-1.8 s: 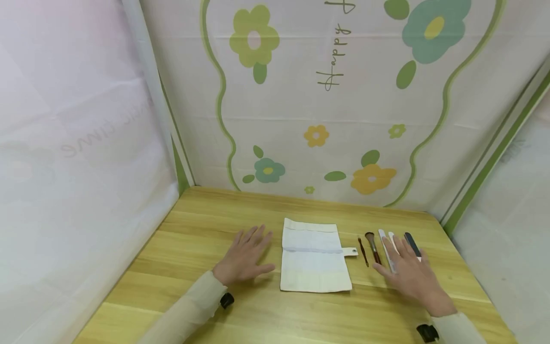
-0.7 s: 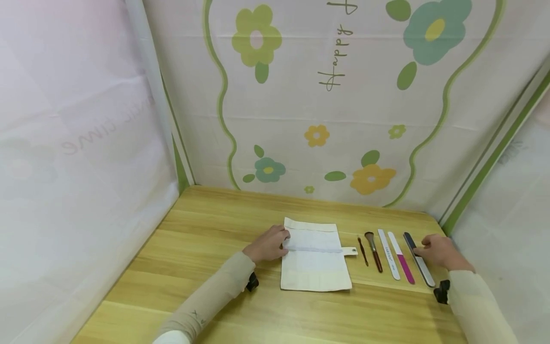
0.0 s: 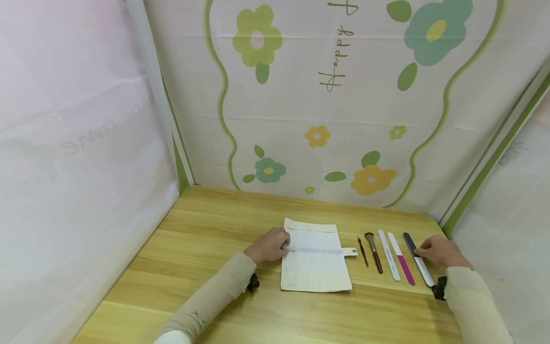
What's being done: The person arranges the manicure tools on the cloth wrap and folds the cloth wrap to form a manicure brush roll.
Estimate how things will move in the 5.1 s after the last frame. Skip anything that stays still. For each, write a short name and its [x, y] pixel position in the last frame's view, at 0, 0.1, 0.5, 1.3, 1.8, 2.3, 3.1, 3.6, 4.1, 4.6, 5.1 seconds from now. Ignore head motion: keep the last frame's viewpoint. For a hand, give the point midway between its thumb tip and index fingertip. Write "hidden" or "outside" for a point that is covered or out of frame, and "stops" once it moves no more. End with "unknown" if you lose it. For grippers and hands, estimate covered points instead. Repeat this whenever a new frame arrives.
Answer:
navy and white nail file: [418, 259] [418, 259] [415, 259] [394, 240] [350, 223] [313, 215] [296, 214] [294, 223] [294, 233] [294, 243] [294, 246]
right hand: [423, 255] [422, 255] [418, 255] [396, 237] [351, 220] [313, 211] [298, 210] [296, 220] [295, 229] [295, 237] [296, 230]

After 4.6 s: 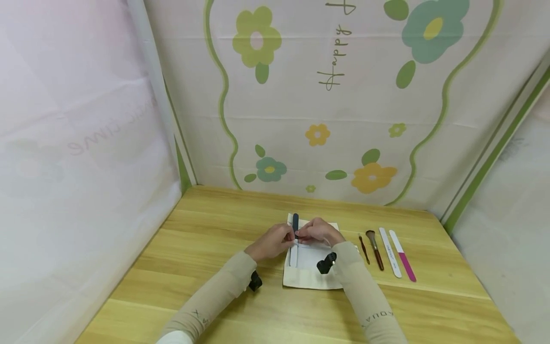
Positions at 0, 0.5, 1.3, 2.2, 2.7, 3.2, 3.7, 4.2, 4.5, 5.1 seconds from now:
navy and white nail file: [295, 241] [295, 243] [296, 245] [295, 248] [294, 248] [294, 249] [293, 255] stops
right hand: [297, 236] [298, 229] [295, 230] [295, 235] [295, 231] [298, 232] [353, 235] [402, 243] [404, 249] [404, 249]

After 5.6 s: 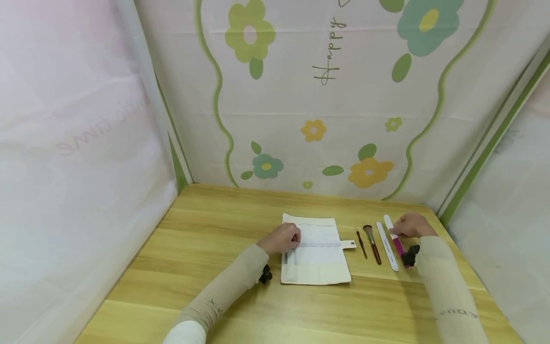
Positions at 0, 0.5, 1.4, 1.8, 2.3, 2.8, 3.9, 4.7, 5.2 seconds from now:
pink and white nail file: [396, 240] [363, 227] [301, 215] [301, 225] [302, 240] [303, 244] [303, 249] [304, 253] [304, 253]
left hand: [298, 246] [298, 245] [298, 244] [298, 245] [298, 244] [297, 244] [298, 244] [300, 245] [309, 245]
right hand: [399, 234] [361, 219] [301, 207] [301, 217] [304, 231] [306, 231] [305, 235] [340, 224] [386, 233]

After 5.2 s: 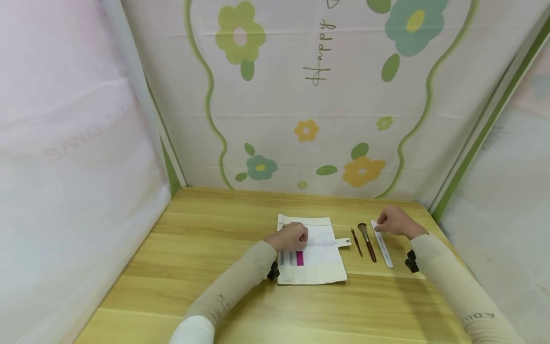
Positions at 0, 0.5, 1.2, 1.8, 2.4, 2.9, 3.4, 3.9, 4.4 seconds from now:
white printed nail file: [382, 244] [382, 244] [380, 242] [372, 233] [334, 226] [309, 212] [307, 218] [308, 224] [308, 233]
right hand: [380, 231] [382, 239] [382, 239] [373, 227] [333, 219] [310, 206] [307, 212] [310, 218] [309, 225]

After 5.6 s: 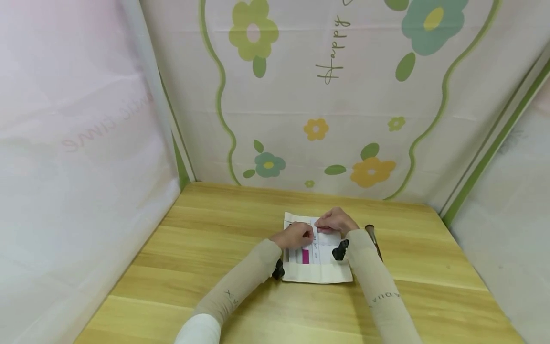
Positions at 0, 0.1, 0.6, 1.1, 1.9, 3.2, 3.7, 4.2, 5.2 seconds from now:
white printed nail file: [315, 241] [315, 241] [315, 244] [316, 247] [316, 252] stops
thin red-brown brush: [363, 241] [363, 241] [363, 241] [363, 241] [363, 241] [365, 243] [364, 239] [359, 233] [327, 223]
left hand: [312, 242] [312, 242] [312, 242] [312, 242] [313, 244] [322, 247] stops
right hand: [317, 226] [317, 226] [318, 232] [319, 235] [360, 228] [364, 237] [363, 232] [357, 224] [328, 214]

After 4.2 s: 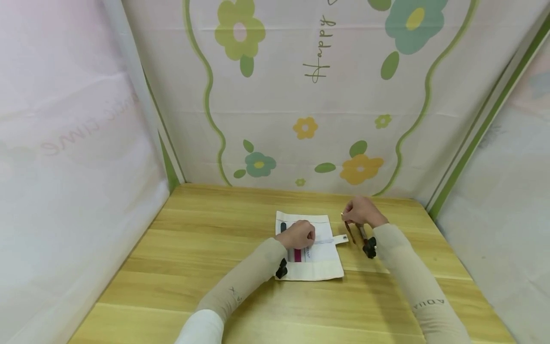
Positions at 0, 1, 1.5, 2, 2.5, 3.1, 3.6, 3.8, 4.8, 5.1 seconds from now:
thin red-brown brush: [349, 229] [318, 221] [313, 227] [315, 238] [315, 246] stops
right hand: [347, 221] [319, 212] [314, 219] [315, 230] [316, 236] [331, 229] [366, 229] [371, 231] [366, 234] [363, 227]

